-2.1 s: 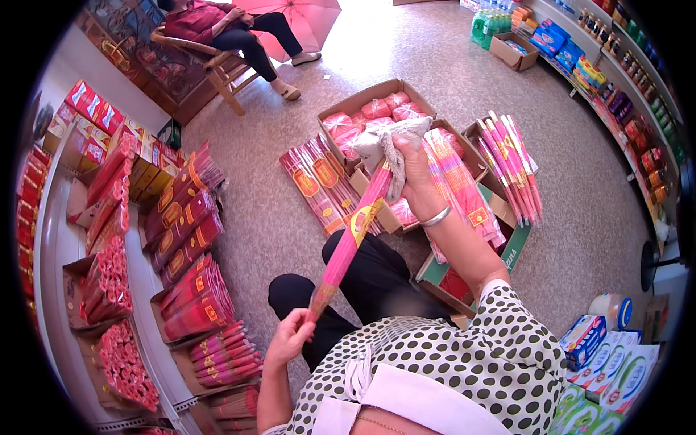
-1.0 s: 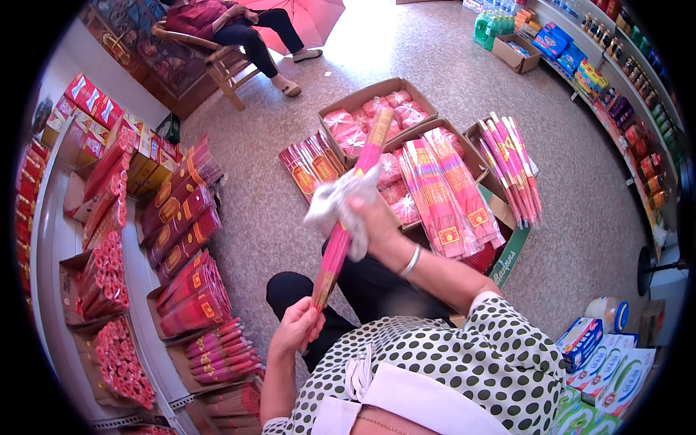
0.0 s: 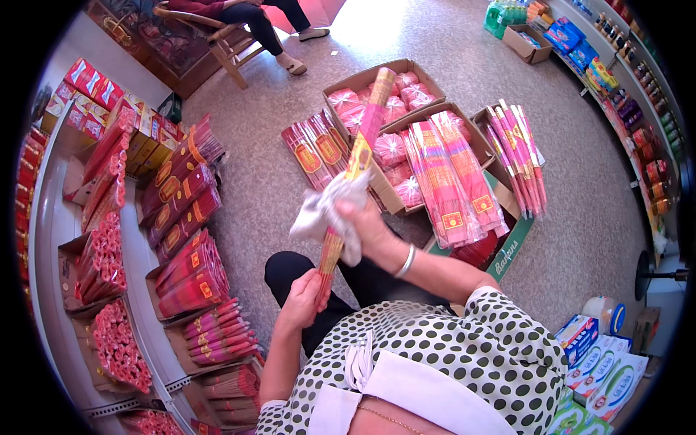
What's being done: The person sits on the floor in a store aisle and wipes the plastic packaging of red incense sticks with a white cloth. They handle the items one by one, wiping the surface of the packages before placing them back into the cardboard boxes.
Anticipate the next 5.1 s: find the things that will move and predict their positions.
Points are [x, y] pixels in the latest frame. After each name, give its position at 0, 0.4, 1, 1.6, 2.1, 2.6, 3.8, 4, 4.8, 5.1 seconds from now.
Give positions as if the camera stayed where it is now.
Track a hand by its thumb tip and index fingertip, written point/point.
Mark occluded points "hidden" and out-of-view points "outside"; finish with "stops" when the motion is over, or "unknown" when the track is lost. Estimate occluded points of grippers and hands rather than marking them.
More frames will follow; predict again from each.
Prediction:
pink incense stick pack with yellow label: [352, 179] [359, 175] [327, 161] [256, 193] [251, 165] [277, 156] [343, 198] [344, 226] [349, 183] [348, 224]
white cloth: [329, 212] [342, 192] [322, 225] [328, 277] [333, 287] [356, 220] [316, 248] [349, 185] [314, 235] [365, 165]
left hand: [317, 275]/[330, 280] [332, 271]/[330, 271] [290, 260]/[298, 250] [265, 205]/[271, 194] [308, 237]/[306, 221] [301, 246]/[296, 235] [333, 302]/[331, 295] [324, 323]/[323, 316] [317, 287]/[316, 292] [312, 318]/[311, 313]
right hand: [340, 203]/[335, 191] [353, 182]/[347, 173] [327, 219]/[317, 203] [328, 283]/[311, 265] [328, 293]/[314, 276] [373, 213]/[353, 204] [326, 240]/[320, 225] [358, 179]/[350, 170] [324, 232]/[319, 218] [375, 155]/[367, 150]

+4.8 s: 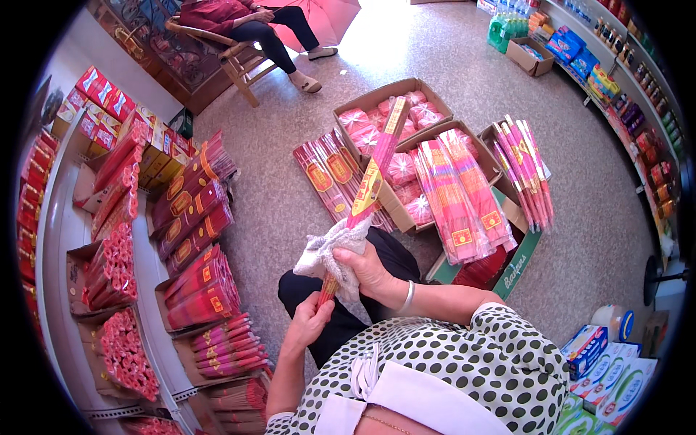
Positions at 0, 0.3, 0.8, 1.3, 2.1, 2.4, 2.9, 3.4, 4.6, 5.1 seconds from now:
pink incense stick pack with yellow label: [363, 202] [362, 242] [356, 237] [357, 256] [359, 244] [364, 251] [359, 229] [361, 239] [359, 244] [353, 216]
white cloth: [329, 252] [378, 185] [358, 212] [378, 184] [357, 221] [386, 183] [346, 237] [366, 198] [368, 195] [330, 252]
left hand: [331, 303]/[330, 307] [326, 333]/[325, 328] [320, 325]/[325, 325] [323, 343]/[322, 329] [327, 328]/[325, 315] [326, 330]/[331, 322] [340, 321]/[338, 313] [330, 327]/[334, 323] [324, 323]/[330, 323] [321, 300]/[336, 308]
right hand: [339, 249]/[334, 236] [388, 175]/[380, 170] [371, 201]/[360, 196] [388, 177]/[378, 172] [370, 212]/[362, 204] [397, 178]/[388, 173] [354, 229]/[350, 216] [380, 189]/[369, 182] [378, 183]/[373, 178] [338, 248]/[332, 236]

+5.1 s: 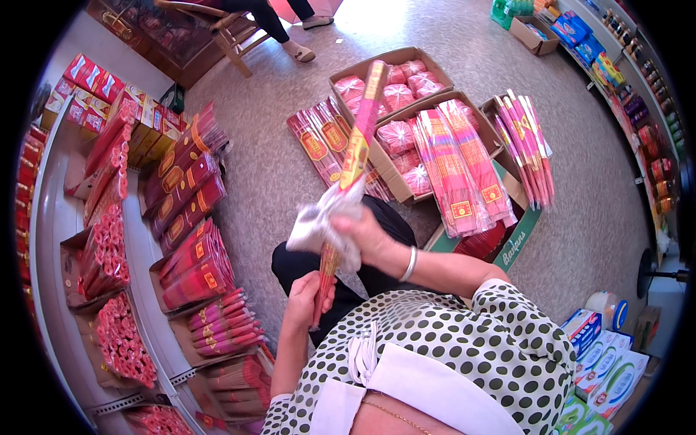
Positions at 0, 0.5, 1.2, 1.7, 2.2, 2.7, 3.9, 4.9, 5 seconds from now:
pink incense stick pack with yellow label: [349, 185] [350, 197] [349, 197] [350, 199] [349, 222] [338, 187] [344, 176] [353, 157] [357, 163]
white cloth: [325, 223] [338, 200] [360, 148] [342, 191] [365, 147] [317, 247] [312, 240] [311, 243] [318, 231]
left hand: [316, 274]/[332, 283] [315, 287]/[330, 294] [311, 287]/[310, 279] [319, 300]/[317, 295] [313, 311]/[320, 313] [317, 284]/[331, 289] [322, 282]/[318, 275] [325, 267]/[316, 254] [324, 270]/[316, 257]
right hand: [334, 219]/[327, 206] [343, 194]/[339, 182] [374, 142]/[368, 133] [350, 186]/[346, 174] [378, 140]/[368, 135] [320, 241]/[317, 226] [319, 236]/[315, 218] [317, 237]/[318, 216] [323, 227]/[324, 208]

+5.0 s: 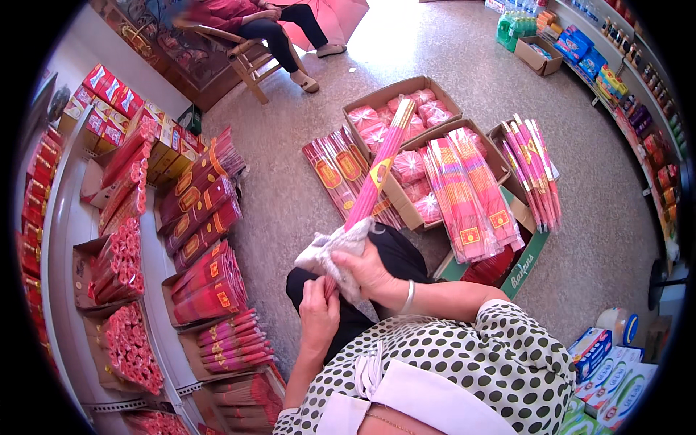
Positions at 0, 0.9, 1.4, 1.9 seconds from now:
pink incense stick pack with yellow label: [370, 192] [361, 192] [369, 231] [366, 190]
white cloth: [332, 256] [327, 270] [394, 156] [331, 244]
left hand: [337, 292]/[329, 279] [338, 297]/[334, 285] [325, 323]/[325, 319] [327, 296]/[323, 288]
right hand: [337, 252]/[339, 234] [332, 269]/[332, 247] [404, 152]/[402, 144] [339, 244]/[337, 225]

